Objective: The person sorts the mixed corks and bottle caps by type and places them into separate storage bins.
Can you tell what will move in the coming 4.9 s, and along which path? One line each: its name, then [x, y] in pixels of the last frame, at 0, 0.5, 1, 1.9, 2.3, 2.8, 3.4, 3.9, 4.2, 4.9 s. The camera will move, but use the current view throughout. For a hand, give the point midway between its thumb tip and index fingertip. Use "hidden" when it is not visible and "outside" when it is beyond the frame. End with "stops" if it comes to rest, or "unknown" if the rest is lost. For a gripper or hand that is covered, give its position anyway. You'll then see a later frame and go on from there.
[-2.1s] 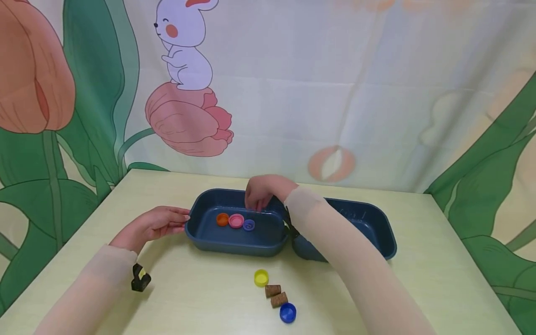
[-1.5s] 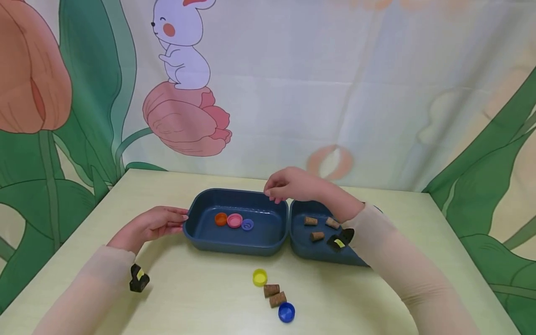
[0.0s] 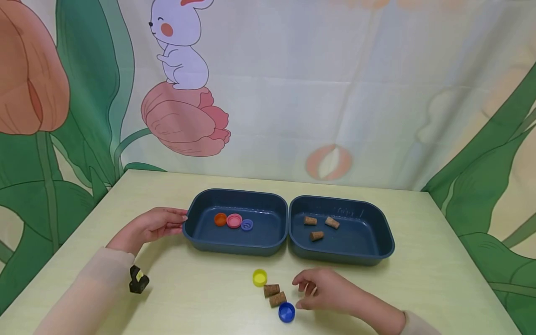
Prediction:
dark blue bottle cap: [286, 312] [286, 312] [286, 312] [289, 311] [292, 307] [295, 301] [297, 267] [291, 244] [286, 232] [279, 203]
right hand: [286, 283] [282, 293] [282, 297] [283, 297] [287, 293] [289, 288] [291, 259] [286, 238] [281, 228] [274, 200]

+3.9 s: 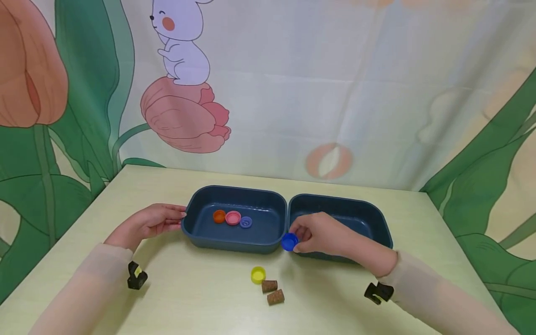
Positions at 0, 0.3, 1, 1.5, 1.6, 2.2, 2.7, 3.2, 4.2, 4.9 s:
dark blue bottle cap: [290, 242] [285, 230] [279, 201] [269, 196] [267, 195] [260, 202] [256, 208] [258, 216] [257, 220] [258, 221]
right hand: [285, 236] [280, 226] [274, 199] [266, 193] [264, 192] [257, 199] [255, 203] stops

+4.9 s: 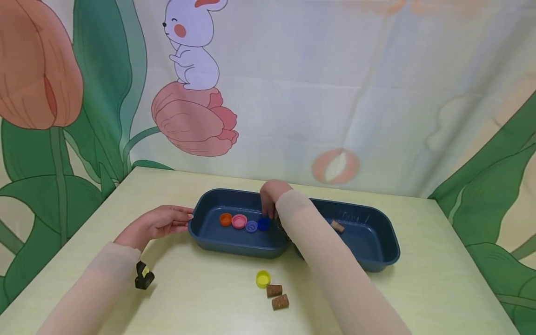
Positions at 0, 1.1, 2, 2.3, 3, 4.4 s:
brown cork: [280, 301] [280, 301] [280, 301] [280, 301] [281, 302] [320, 286]
right hand: [261, 209] [279, 217] [283, 282] [280, 285] [279, 286] [313, 275]

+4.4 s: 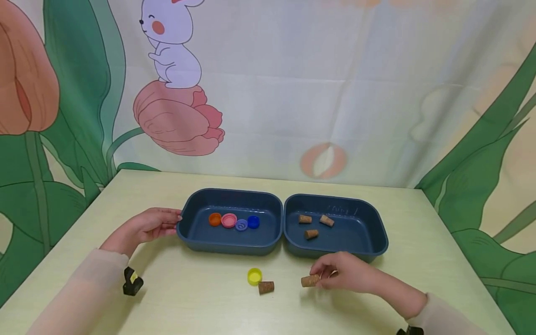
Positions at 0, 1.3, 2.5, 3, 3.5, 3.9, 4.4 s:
brown cork: [310, 280] [349, 234] [334, 218] [329, 232] [326, 238] stops
right hand: [303, 270] [337, 225] [322, 209] [316, 221] [313, 225] [313, 229] [313, 230]

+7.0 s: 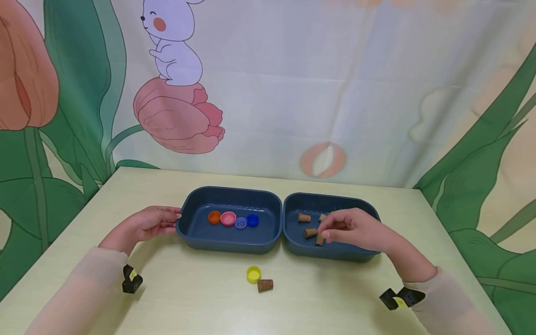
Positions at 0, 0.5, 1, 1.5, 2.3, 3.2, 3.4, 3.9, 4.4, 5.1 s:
brown cork: [265, 285] [265, 285] [265, 285] [265, 285] [265, 285] [272, 283] [278, 279] [298, 273] [315, 255] [334, 219]
right hand: [310, 227] [286, 251] [271, 263] [264, 269] [263, 272] [270, 270] [275, 266] [292, 261] [308, 247] [325, 213]

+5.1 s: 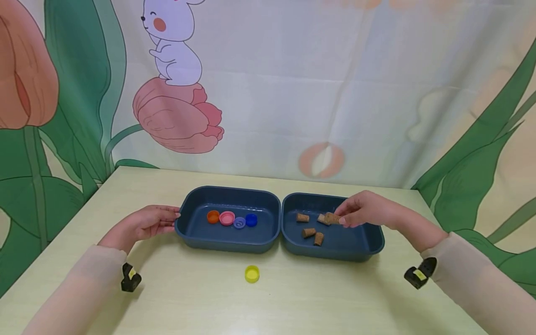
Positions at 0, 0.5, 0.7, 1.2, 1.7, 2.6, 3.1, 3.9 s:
brown cork: [332, 219] [333, 208] [333, 210] [331, 216] [329, 223] [331, 230] stops
right hand: [323, 213] [324, 204] [324, 206] [321, 211] [319, 216] [320, 223] stops

